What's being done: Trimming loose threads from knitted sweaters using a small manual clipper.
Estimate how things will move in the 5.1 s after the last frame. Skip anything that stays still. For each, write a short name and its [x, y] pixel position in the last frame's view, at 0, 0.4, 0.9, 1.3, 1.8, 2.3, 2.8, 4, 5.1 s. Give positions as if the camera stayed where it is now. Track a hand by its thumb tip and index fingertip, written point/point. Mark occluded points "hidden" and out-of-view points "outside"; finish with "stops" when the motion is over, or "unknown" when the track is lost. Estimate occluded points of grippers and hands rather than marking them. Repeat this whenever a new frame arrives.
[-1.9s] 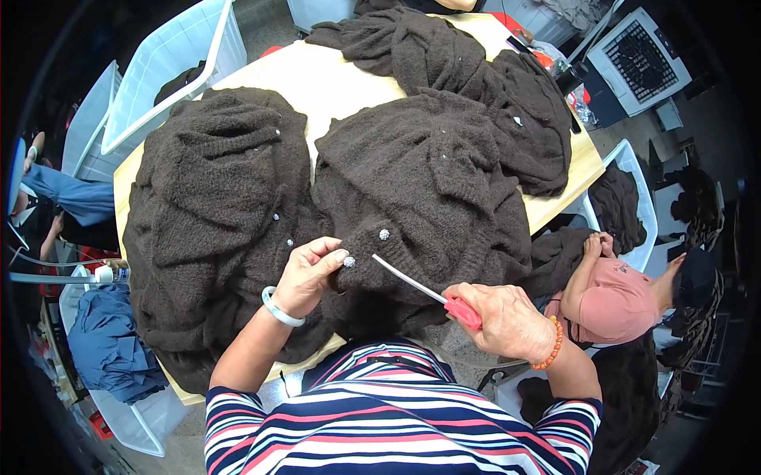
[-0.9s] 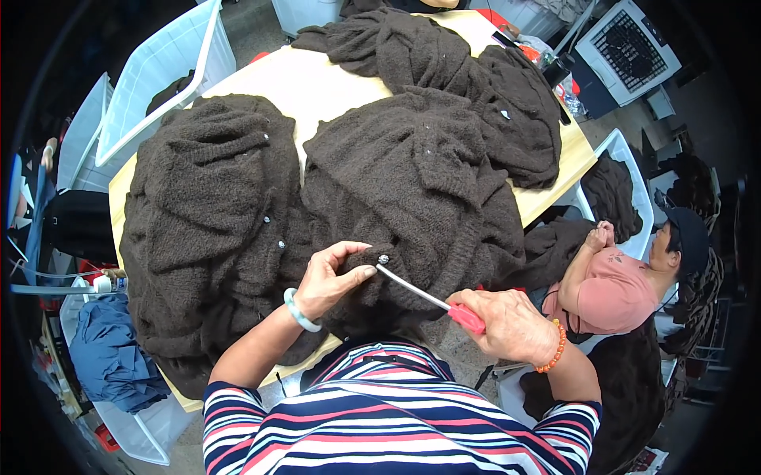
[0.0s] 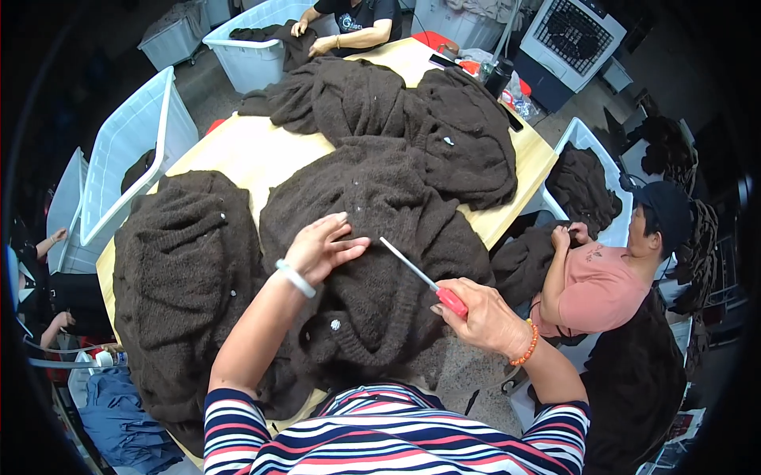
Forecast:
red-handled tool with long metal nozzle: [449, 300] [446, 268] [442, 266] [436, 282] [441, 241] [437, 233] [430, 247] [417, 213] [429, 255]
dark brown knitted cardigan: [363, 261] [368, 253] [368, 246] [369, 243] [369, 234] [376, 232] [378, 232] [374, 236] [371, 248]
left hand: [341, 217]/[345, 216] [367, 215]/[367, 217] [364, 231]/[355, 238] [362, 230]/[356, 234] [356, 186]/[356, 191] [365, 202]/[355, 209] [363, 206]/[357, 212] [361, 181]/[360, 187] [362, 205]/[345, 212]
right hand: [439, 311]/[439, 287] [442, 277]/[443, 259] [442, 269]/[444, 258] [439, 287]/[437, 276] [436, 247]/[438, 239] [439, 244]/[443, 237] [434, 250]/[438, 244] [421, 218]/[427, 214] [433, 259]/[438, 255]

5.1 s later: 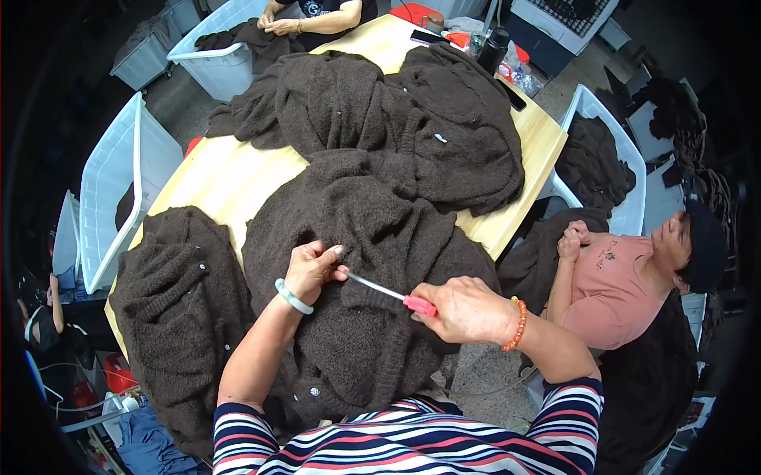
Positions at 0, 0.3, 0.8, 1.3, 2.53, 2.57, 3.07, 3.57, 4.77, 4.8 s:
red-handled tool with long metal nozzle: [419, 305] [422, 298] [428, 306] [423, 170] [492, 203] [492, 201] [487, 241] [478, 222] [479, 303] [470, 304]
dark brown knitted cardigan: [357, 292] [356, 292] [361, 294] [362, 265] [369, 278] [371, 276] [390, 253] [390, 253] hidden hidden
dark brown knitted cardigan: [333, 103] [333, 103] [333, 103] [333, 103] [333, 103] [333, 103] [345, 107] [324, 70] [346, 260] [342, 259]
left hand: [341, 243]/[321, 256] [337, 255]/[319, 269] [356, 244]/[351, 252] [387, 369]/[367, 365] [350, 231]/[353, 216] [354, 209]/[358, 200] [394, 167]/[385, 147] outside [279, 264]/[276, 260] [273, 265]/[271, 263]
right hand: [422, 313]/[430, 302] [427, 312]/[432, 301] [429, 319]/[432, 304] [415, 188]/[428, 180] [481, 220]/[492, 210] [479, 216]/[489, 206] [473, 247]/[478, 235] [468, 227]/[469, 213] [468, 308]/[465, 282] [459, 311]/[454, 285]

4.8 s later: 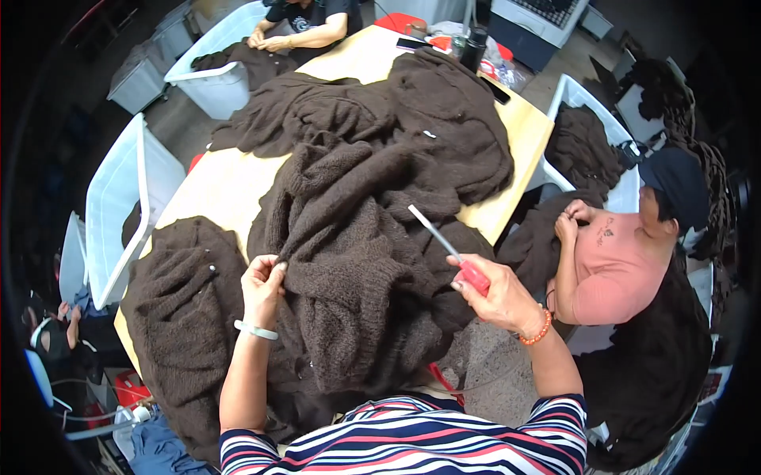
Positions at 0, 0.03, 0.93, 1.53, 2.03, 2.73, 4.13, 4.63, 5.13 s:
red-handled tool with long metal nozzle: [472, 275] [463, 277] [421, 340] [413, 322] [410, 333] [410, 305] [410, 297] [473, 227] [510, 220]
dark brown knitted cardigan: [345, 255] [341, 255] [344, 267] [343, 268] [344, 265] [339, 267] [345, 275] [294, 206] [219, 235]
left hand: [281, 257]/[278, 254] [276, 258]/[274, 257] [334, 267]/[332, 267] [339, 276]/[323, 246] [318, 261]/[318, 267] [311, 241]/[314, 230] [314, 298]/[299, 282] [181, 263]/[180, 254] [147, 256]/[154, 246]
right hand: [462, 281]/[456, 257] [453, 285]/[446, 260] [422, 341]/[420, 327] [414, 329]/[406, 313] [415, 339]/[411, 326] [412, 309]/[408, 294] [408, 311]/[404, 286] [451, 240]/[450, 218] [488, 238]/[489, 220]

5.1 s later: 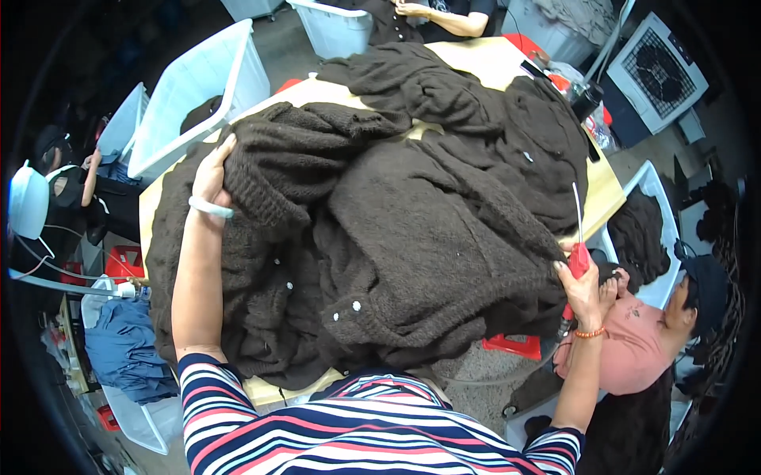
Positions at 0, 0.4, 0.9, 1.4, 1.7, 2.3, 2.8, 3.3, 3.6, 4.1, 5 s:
red-handled tool with long metal nozzle: [579, 258] [512, 231] [591, 223] [559, 213] [541, 208] [563, 170] [507, 204] [543, 213] [510, 215] [485, 214] [553, 245]
dark brown knitted cardigan: [327, 148] [353, 105] [559, 177] [429, 238] [423, 243] [425, 218] [417, 221] [419, 236] [413, 243] [396, 252] [448, 248]
left hand: [235, 136]/[246, 131] outside unknown
right hand: [556, 264]/[562, 250] [478, 250]/[490, 216] [589, 172]/[603, 149] [534, 199]/[536, 180] [529, 231]/[530, 213] [553, 183]/[558, 165] [500, 220]/[503, 200] [521, 227]/[530, 200] [507, 227]/[504, 211] [455, 252]/[474, 200] [540, 253]/[542, 238]

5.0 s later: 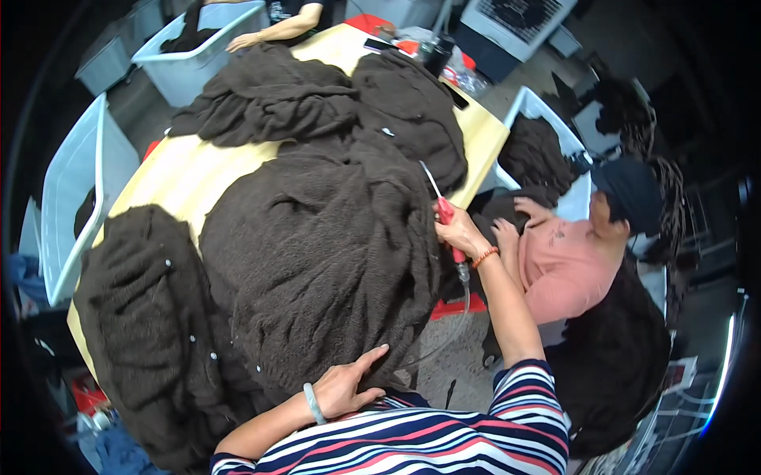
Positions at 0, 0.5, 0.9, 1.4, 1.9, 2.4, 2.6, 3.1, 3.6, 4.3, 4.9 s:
red-handled tool with long metal nozzle: [445, 210] [416, 198] [436, 220] [467, 289] [440, 366] [454, 347] [452, 339] [457, 332] [456, 322] [445, 353] [456, 317]
left hand: [381, 394]/[383, 347] [290, 416]/[288, 403] [348, 330]/[337, 297] [369, 328]/[366, 307] [357, 316]/[353, 324] [372, 271]/[367, 263] [377, 272]/[368, 279] [383, 256]/[377, 250] [386, 255]/[380, 258] [359, 279]/[355, 273] [386, 245]/[385, 244]
right hand: [434, 223]/[431, 208] [407, 220]/[400, 199] [424, 231]/[422, 210] [450, 296]/[450, 266] [434, 381]/[432, 356] [442, 358]/[438, 325] [446, 350]/[446, 322] [446, 341]/[447, 317] [450, 338]/[449, 318] [440, 364]/[437, 340] [449, 334]/[457, 318]

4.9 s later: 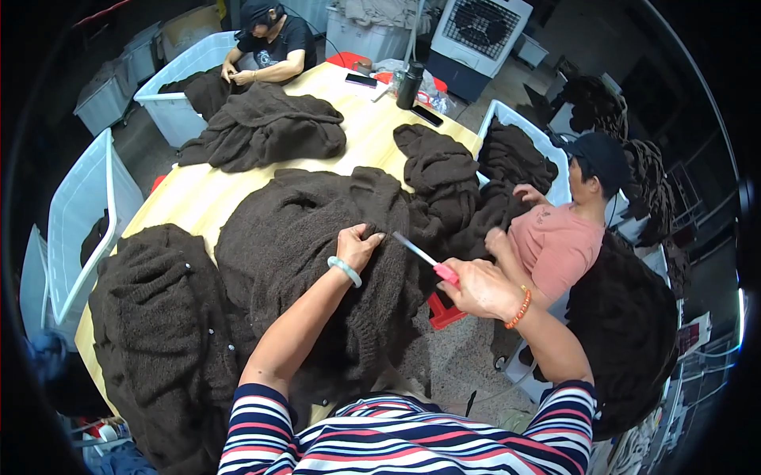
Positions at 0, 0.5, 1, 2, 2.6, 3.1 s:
red-handled tool with long metal nozzle: [446, 273] [437, 272] [445, 322] [436, 287] [431, 306] [466, 278]
left hand: [380, 233]/[378, 233] [364, 245]/[364, 245] [361, 303]/[343, 313] [369, 240]/[369, 238] [361, 247]/[359, 253] [241, 260]/[235, 256]
right hand: [442, 288]/[447, 276] [435, 288]/[438, 277] [443, 332]/[438, 318] [436, 298]/[437, 283] [427, 327]/[425, 312] [446, 283]/[446, 275]

